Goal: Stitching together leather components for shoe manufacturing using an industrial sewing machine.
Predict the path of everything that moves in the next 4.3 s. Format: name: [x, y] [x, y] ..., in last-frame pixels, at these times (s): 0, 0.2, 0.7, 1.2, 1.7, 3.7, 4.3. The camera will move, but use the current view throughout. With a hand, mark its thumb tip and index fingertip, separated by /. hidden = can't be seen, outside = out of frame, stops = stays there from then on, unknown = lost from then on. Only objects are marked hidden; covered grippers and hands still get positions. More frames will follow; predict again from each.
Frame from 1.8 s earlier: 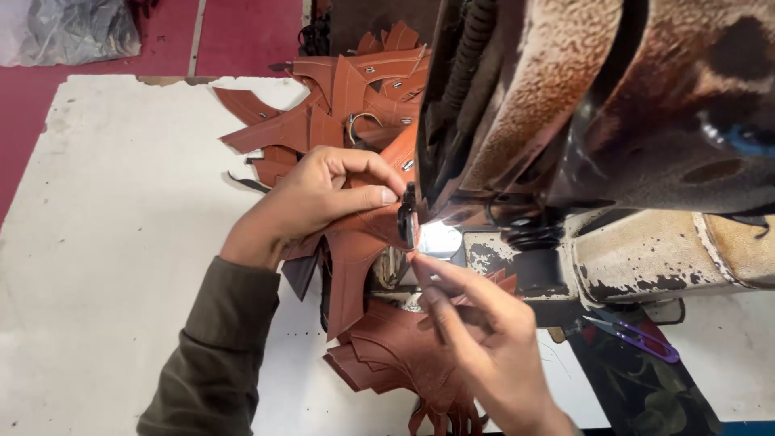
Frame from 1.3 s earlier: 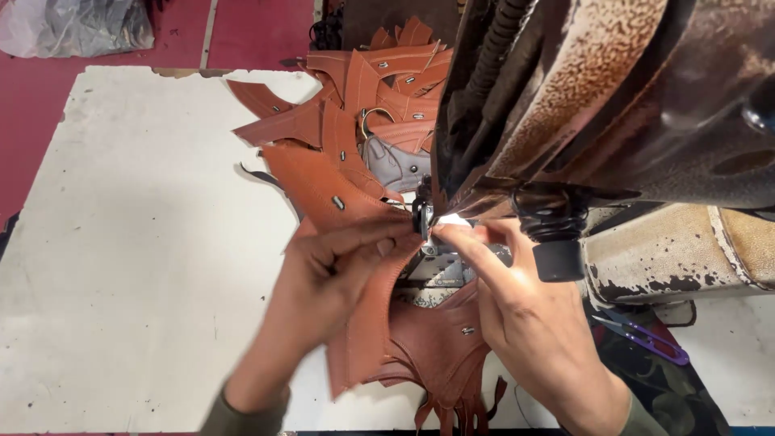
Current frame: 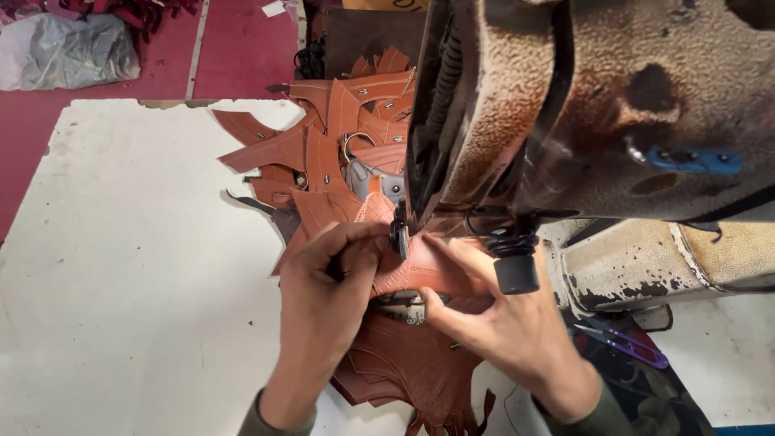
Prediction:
brown leather sandal upper: [400, 257] [391, 244] [393, 270] [400, 255] [390, 236] [373, 228] [372, 228]
purple thread snips: [624, 344] [624, 344] [624, 344] [624, 344] [624, 344] [624, 344] [577, 388]
left hand: [370, 250]/[387, 236] [367, 241]/[380, 227] [392, 293]/[392, 250] [386, 260]/[379, 234] [372, 233]/[366, 203] [380, 272]/[371, 245] [480, 406]/[465, 367]
right hand: [429, 296]/[435, 228] [429, 275]/[430, 240] [429, 328]/[434, 268] [432, 304]/[434, 248] [454, 293]/[445, 248] unknown

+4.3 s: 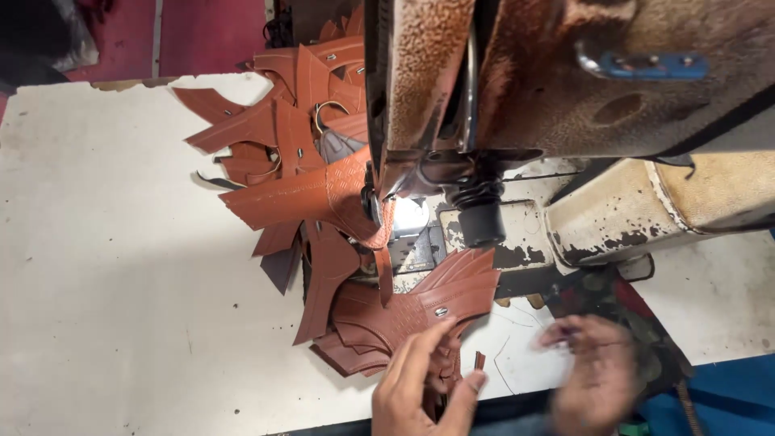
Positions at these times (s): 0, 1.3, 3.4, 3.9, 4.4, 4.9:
brown leather sandal upper: [345, 200] [345, 200] [374, 193] [307, 134] [334, 193] [334, 193]
brown leather sandal upper: [418, 317] [418, 317] [418, 317] [418, 317] [425, 324] [367, 307]
brown leather sandal upper: [329, 264] [267, 245] hidden hidden hidden hidden
purple thread snips: [563, 342] hidden [592, 319] [592, 319] [574, 325] [532, 306]
left hand: [467, 366]/[451, 329] [328, 273]/[329, 240] [384, 211]/[398, 191] [314, 160]/[330, 151] [434, 338]/[400, 289] [365, 291]/[343, 266]
right hand: [571, 338]/[564, 330] [276, 330]/[281, 305] unknown

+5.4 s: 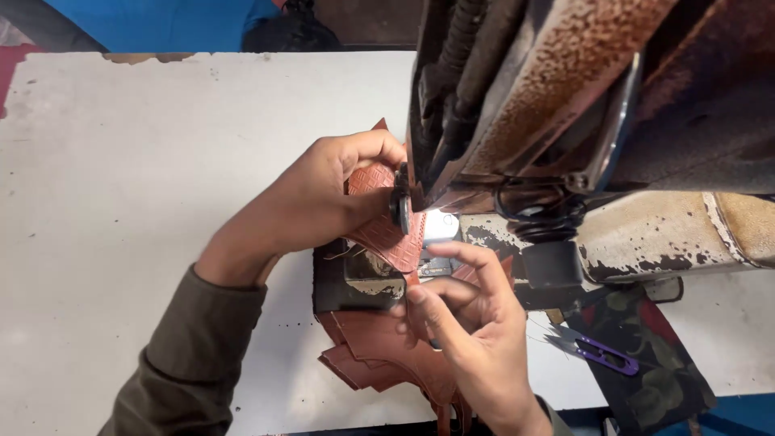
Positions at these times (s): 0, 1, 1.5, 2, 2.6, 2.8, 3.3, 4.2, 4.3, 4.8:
brown leather sandal upper: [385, 218] [371, 198] [345, 246] [386, 280] [402, 259] [395, 238] [393, 243] [405, 212] [400, 205] [403, 231]
left hand: [411, 193]/[404, 187] [386, 178]/[402, 174] [363, 255]/[384, 233] [392, 303]/[396, 261] [370, 231]/[389, 216] [365, 217]/[382, 202] [376, 252]/[390, 225] [375, 186]/[373, 170] [369, 181]/[366, 161] [384, 249]/[392, 220]
right hand: [419, 293]/[432, 250] [421, 288]/[412, 237] [476, 286]/[419, 227] [449, 320]/[448, 273] [418, 317]/[434, 230] [431, 287]/[442, 211] [465, 260]/[467, 228] [443, 274]/[449, 213] [461, 265]/[453, 210] [466, 281]/[452, 242]

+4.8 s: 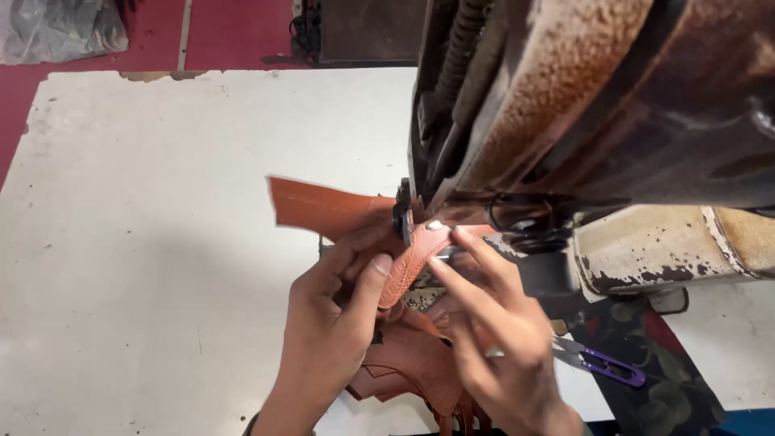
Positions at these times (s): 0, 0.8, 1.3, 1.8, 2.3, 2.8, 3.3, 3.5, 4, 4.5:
brown leather sandal upper: [400, 242] [384, 207] [333, 107] [279, 229] [279, 229] [279, 229] hidden hidden hidden hidden
brown leather sandal upper: [430, 363] [430, 363] [430, 363] [467, 371] outside [365, 265] [372, 244] [366, 233] [354, 242] [363, 291]
purple thread snips: [602, 363] [602, 363] [602, 363] [621, 380] [589, 337] stops
left hand: [382, 259]/[390, 231] [400, 298]/[399, 307] [339, 178]/[352, 198] [455, 386]/[425, 324] [429, 418]/[400, 381] [383, 229]/[397, 210] [385, 214]/[391, 215] [383, 206]/[391, 205] [365, 235]/[387, 225] [387, 297]/[387, 266]
right hand: [460, 290]/[446, 253] [498, 293]/[497, 280] unknown

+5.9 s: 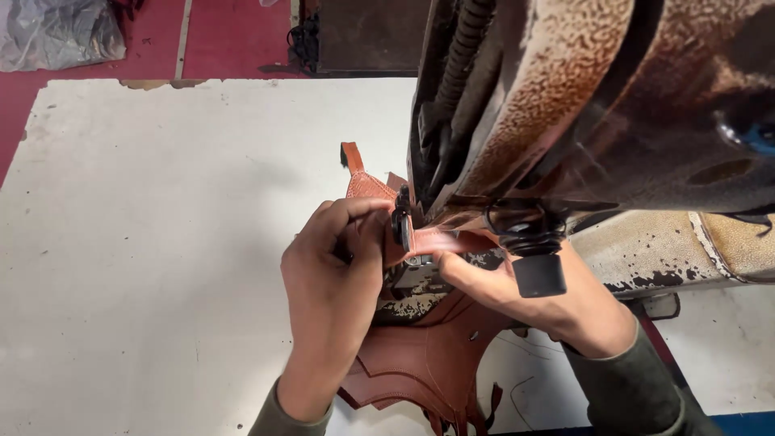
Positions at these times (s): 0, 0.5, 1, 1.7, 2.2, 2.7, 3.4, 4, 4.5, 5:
brown leather sandal upper: [394, 230] [392, 265] [392, 268] [390, 235] [392, 247] [376, 228] [377, 209] [340, 228] [340, 292] [358, 247]
left hand: [375, 220]/[382, 209] [389, 281]/[386, 237] [391, 281]/[380, 233] [372, 233]/[378, 195] [367, 257]/[384, 236] [373, 249]/[383, 227] [383, 234]/[400, 211] [318, 272]/[335, 254] [335, 351]/[303, 302] [361, 391]/[325, 356]
right hand: [442, 260]/[425, 237] [429, 324]/[434, 261] [435, 315]/[430, 256] [414, 290]/[422, 232] [479, 253]/[463, 220] [520, 300]/[523, 282] unknown

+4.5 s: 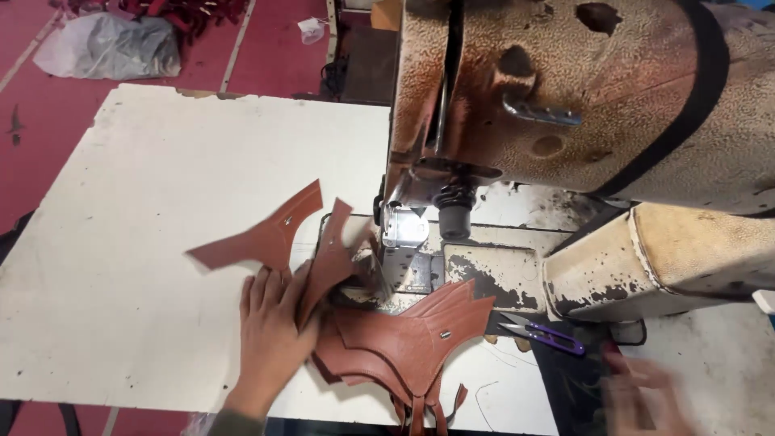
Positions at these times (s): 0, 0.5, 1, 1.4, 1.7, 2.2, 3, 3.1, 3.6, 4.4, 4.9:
brown leather sandal upper: [329, 260] [348, 227] [348, 227] hidden hidden hidden hidden hidden hidden hidden hidden
brown leather sandal upper: [414, 342] [414, 342] [405, 341] [372, 240] [376, 235] [366, 226] [344, 237] [350, 253] [377, 275] [391, 253] [378, 238]
left hand: [318, 302]/[298, 258] [333, 326]/[308, 292] [387, 390]/[386, 354] [341, 230]/[334, 181] [361, 201]/[368, 195] [364, 187]/[375, 184] [328, 219]/[350, 206] [336, 229]/[355, 214] [344, 262]/[351, 233] [342, 214]/[357, 201] [344, 218]/[359, 204]
right hand: [579, 390]/[585, 358] [551, 371]/[557, 345] [453, 383]/[459, 355] [390, 261]/[409, 217] [372, 261]/[396, 224] [371, 266]/[375, 242] [402, 252]/[371, 209] [414, 255]/[377, 204] [396, 288]/[398, 253] [389, 261]/[399, 216] [410, 227]/[395, 210]

